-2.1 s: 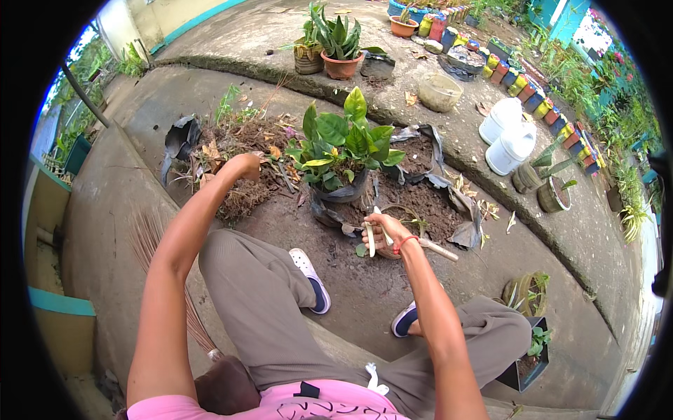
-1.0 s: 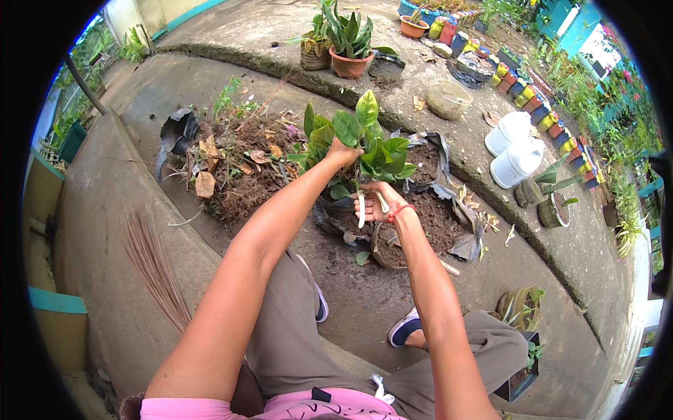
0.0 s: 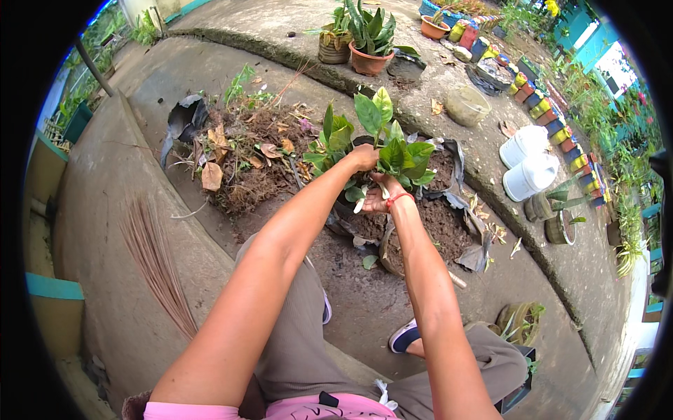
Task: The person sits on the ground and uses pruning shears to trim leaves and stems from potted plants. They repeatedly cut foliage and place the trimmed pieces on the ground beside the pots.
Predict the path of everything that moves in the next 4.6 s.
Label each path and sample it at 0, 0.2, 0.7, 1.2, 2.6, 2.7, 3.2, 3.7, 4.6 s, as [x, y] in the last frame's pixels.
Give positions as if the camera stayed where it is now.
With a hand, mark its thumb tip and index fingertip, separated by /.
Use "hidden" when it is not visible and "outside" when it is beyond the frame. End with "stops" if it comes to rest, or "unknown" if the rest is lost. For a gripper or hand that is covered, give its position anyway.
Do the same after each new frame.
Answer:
white-handled pruning shears: [369, 193] [369, 192] [370, 189] [373, 194] [375, 198] [383, 208] [409, 230] [464, 225] [474, 236]
cutting with one round dark leaf and one yellow-green leaf: [374, 119] [361, 116] [370, 116] [346, 119] [340, 108] [332, 94] [236, 54] [433, 73] [476, 175]
left hand: [385, 159]/[374, 158] [374, 157]/[374, 156] [372, 157]/[370, 155] [368, 153]/[365, 153] [370, 148]/[368, 144] [369, 134]/[367, 132] [271, 93]/[257, 88] [420, 142]/[413, 112] [440, 213]/[443, 187]
right hand: [370, 172]/[360, 190] [369, 172]/[359, 189] [367, 172]/[367, 179] [370, 182]/[363, 192] [369, 184]/[367, 197] [375, 190]/[369, 207] [400, 226]/[406, 241] [457, 240]/[461, 236] [469, 239]/[461, 245]

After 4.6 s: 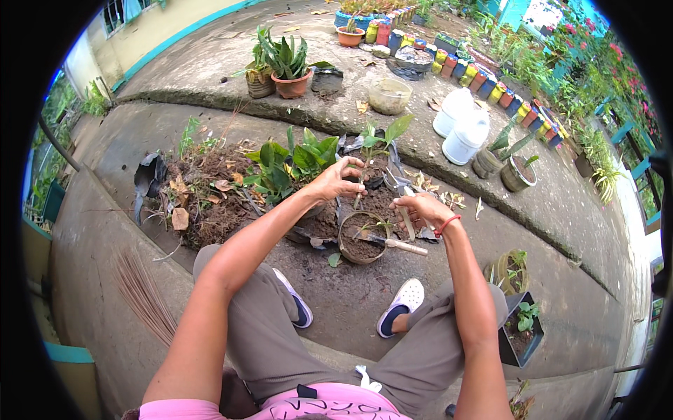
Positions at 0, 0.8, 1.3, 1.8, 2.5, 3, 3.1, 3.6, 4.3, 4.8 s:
white-handled pruning shears: [403, 197] [313, 159] [239, 155] [237, 172] [236, 166] [283, 152] [305, 154] [425, 200] [374, 224] [303, 202]
cutting with one round dark leaf and one yellow-green leaf: [375, 142] [298, 123] [217, 128] [196, 139] [223, 130] [181, 140] [180, 134] [377, 184] [368, 214] [368, 214]
left hand: [364, 188]/[362, 166] [277, 172]/[276, 147] [214, 177]/[211, 158] [211, 168]/[204, 154] [222, 180]/[225, 153] [202, 168]/[190, 156] [203, 156]/[187, 145] [370, 224]/[370, 204] [312, 228]/[314, 218] [275, 198]/[273, 191]
right hand: [397, 201]/[396, 210] [303, 165]/[311, 173] [229, 161]/[239, 168] [230, 181]/[246, 186] [243, 174]/[252, 166] [277, 161]/[291, 156] [303, 164]/[315, 160] [423, 213]/[436, 213] [368, 236]/[381, 233] [295, 211]/[308, 216]

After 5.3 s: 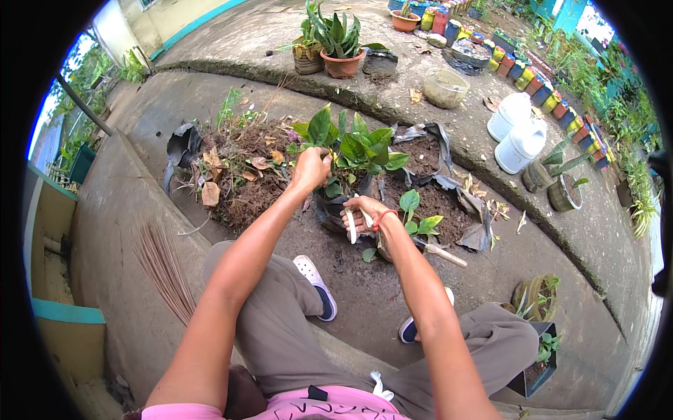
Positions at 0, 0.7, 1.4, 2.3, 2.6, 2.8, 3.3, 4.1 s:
white-handled pruning shears: [354, 217] [344, 208] [348, 217] [353, 179] [297, 172] [273, 152] [269, 139] [266, 132]
long cutting with striped green leaves: [318, 136] [309, 149] [308, 142] [231, 94] [210, 109] [212, 113] [201, 119] [196, 114]
left hand: [331, 158]/[330, 154] [331, 171]/[319, 168] [329, 164]/[318, 167] [231, 92]/[234, 95] [213, 110]/[219, 111] [216, 114]/[224, 116] [210, 115]/[214, 121] [213, 111]/[215, 116]
right hand: [345, 205]/[345, 214] [340, 195]/[335, 205] [339, 205]/[341, 215] [346, 192]/[355, 195] [282, 162]/[284, 173] [267, 133]/[258, 150] [258, 125]/[257, 141] [254, 132]/[258, 142]

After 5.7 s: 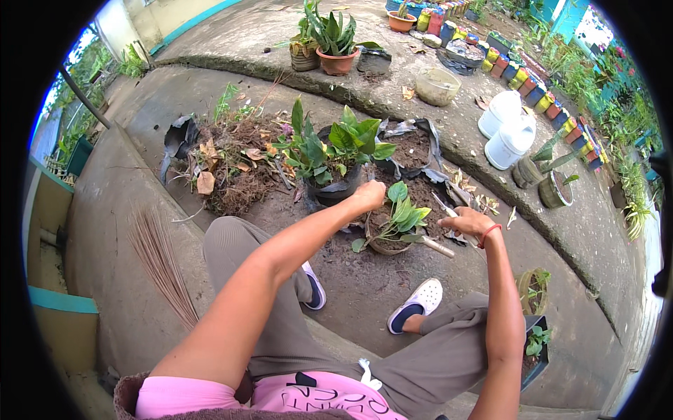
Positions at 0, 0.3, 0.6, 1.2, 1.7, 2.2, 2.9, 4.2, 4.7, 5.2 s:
white-handled pruning shears: [448, 212] [417, 213] [371, 195] [324, 183] [334, 170] [328, 169] [327, 171] [358, 188] [337, 204] [340, 179]
left hand: [381, 200]/[378, 194] [326, 160]/[325, 157] [314, 165]/[314, 162] [302, 163]/[297, 159] [310, 167]/[301, 162] [305, 168]/[294, 166] [310, 161]/[306, 157] [243, 142]/[240, 140] [330, 153]/[332, 155] [317, 167]/[317, 169]
right hand: [442, 223]/[456, 227] [406, 219]/[411, 220] [362, 203]/[371, 208] [327, 193]/[339, 185] [339, 181]/[347, 174] [335, 173]/[341, 166] [338, 174]/[339, 170] [342, 175]/[352, 189] [339, 204]/[333, 208] [339, 192]/[345, 191]

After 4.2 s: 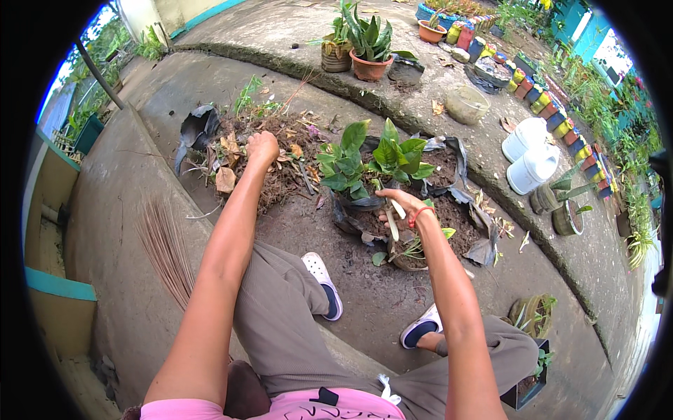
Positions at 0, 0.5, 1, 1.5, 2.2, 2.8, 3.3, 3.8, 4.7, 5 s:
white-handled pruning shears: [390, 208] [367, 222] [371, 196] [371, 186] [377, 206] [375, 206] [379, 208] [374, 202] [373, 197] [388, 207]
cutting with a large pointed green leaf: [353, 144] [353, 144] [328, 148] [321, 144] [314, 150] [339, 154] [331, 143] [309, 162] [306, 176] [294, 178]
small yellow leaf: [360, 161] [360, 161] [360, 161] [357, 163] [349, 129] [344, 105] [281, 121] stops
left hand: [272, 145]/[269, 142] [367, 170]/[368, 171] [348, 181]/[347, 182] [343, 175]/[349, 179] [342, 170]/[346, 167] [333, 119]/[328, 118] [358, 153]/[357, 153] [348, 157]/[345, 158] [350, 166]/[349, 166] [347, 153]/[347, 150]
right hand: [377, 194]/[383, 207] [369, 223]/[362, 226] [370, 210]/[374, 208] [368, 198]/[378, 199] [371, 195]/[371, 201] [369, 195]/[369, 202] [370, 198]/[374, 204] [365, 186]/[369, 193] [365, 184]/[368, 192] [374, 194]/[380, 204]

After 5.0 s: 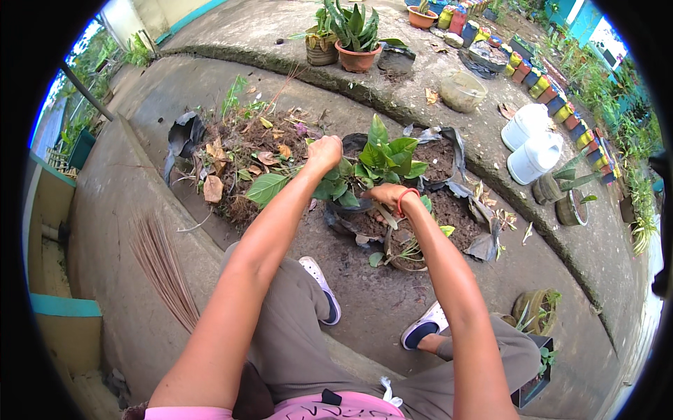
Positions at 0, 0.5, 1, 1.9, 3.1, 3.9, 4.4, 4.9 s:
white-handled pruning shears: [381, 208] [341, 153] [290, 131] [284, 135] [499, 209] [453, 233] [427, 227] [426, 230]
cutting with a large pointed green leaf: [282, 183] [293, 156] [259, 167] [252, 179] [424, 221] stops
left hand: [335, 153]/[335, 149] [270, 97]/[268, 89] [259, 128]/[270, 108] [254, 142]/[276, 118] [443, 204]/[455, 196] [366, 228]/[349, 225] [323, 190]/[319, 188] [255, 187]/[238, 170]
right hand: [365, 196]/[373, 205] [336, 170]/[345, 171] [284, 144]/[303, 142] [279, 149]/[294, 141] [490, 219]/[492, 209] [448, 245]/[456, 232] [422, 241]/[432, 224] [421, 244]/[433, 230]

